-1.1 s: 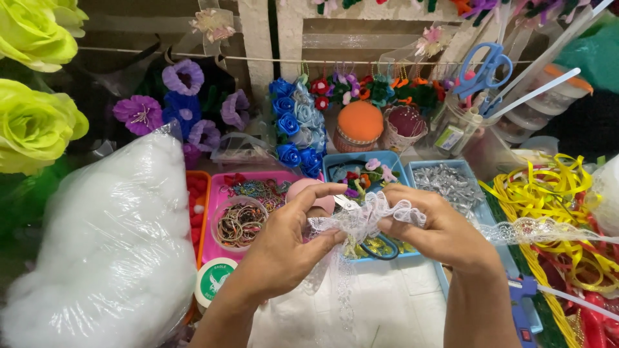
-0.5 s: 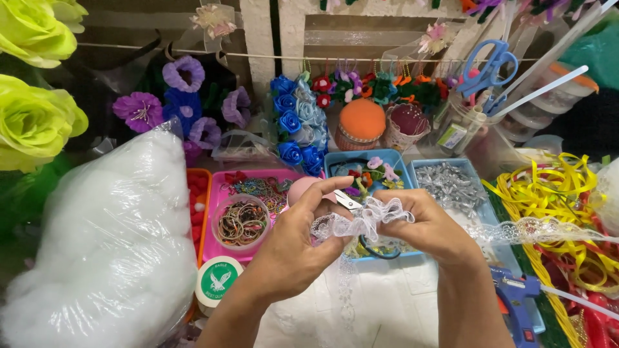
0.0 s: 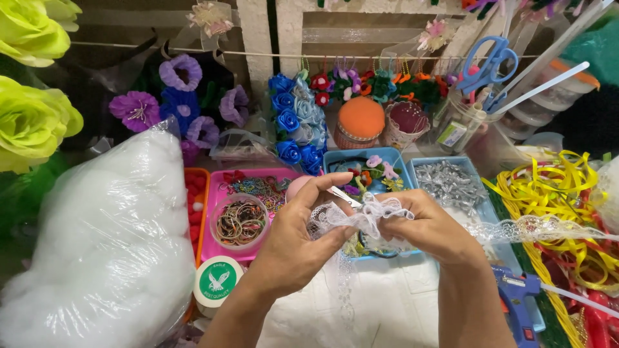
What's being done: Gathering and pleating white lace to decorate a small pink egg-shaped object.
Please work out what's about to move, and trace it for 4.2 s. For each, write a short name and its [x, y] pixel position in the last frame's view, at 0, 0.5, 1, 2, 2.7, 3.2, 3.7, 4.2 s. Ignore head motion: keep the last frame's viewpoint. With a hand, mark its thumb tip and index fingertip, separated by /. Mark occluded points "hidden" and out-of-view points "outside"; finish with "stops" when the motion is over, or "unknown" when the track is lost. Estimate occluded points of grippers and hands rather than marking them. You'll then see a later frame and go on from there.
white lace ribbon: [362, 217] [358, 211] [363, 207] [357, 206] [352, 203] [354, 210] [354, 204] [357, 212]
left hand: [351, 227]/[351, 177] [350, 212]/[346, 188] [351, 225]/[353, 187] [352, 222]/[342, 182] [347, 216]/[337, 183] [337, 233]/[349, 195] [352, 220]/[348, 191] [339, 236]/[347, 206]
right hand: [371, 217]/[365, 225] [366, 219]/[373, 223] [385, 211]/[396, 220] [369, 216]/[372, 221] [363, 218]/[367, 231] [376, 216]/[409, 224] [372, 215]/[400, 228] [378, 220]/[397, 225]

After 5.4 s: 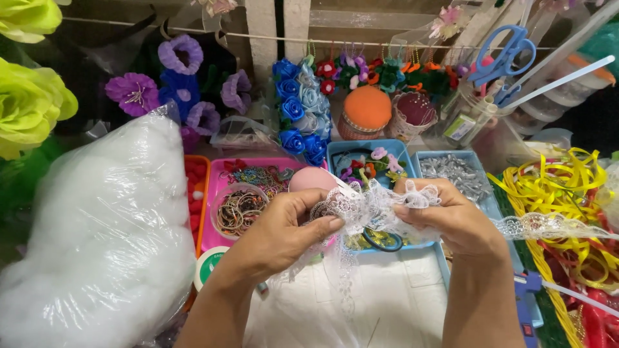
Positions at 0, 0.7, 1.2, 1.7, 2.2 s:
white lace ribbon: [368, 207] [374, 200] [342, 230] [322, 220] [319, 228]
left hand: [343, 223]/[354, 208] [346, 209]/[350, 209] [310, 247]/[308, 223] [267, 215]/[272, 209] [278, 200]/[296, 176]
right hand: [395, 209]/[395, 214] [401, 202]/[414, 212] [378, 228]/[363, 218] [364, 231]/[345, 214] [365, 219]/[335, 186]

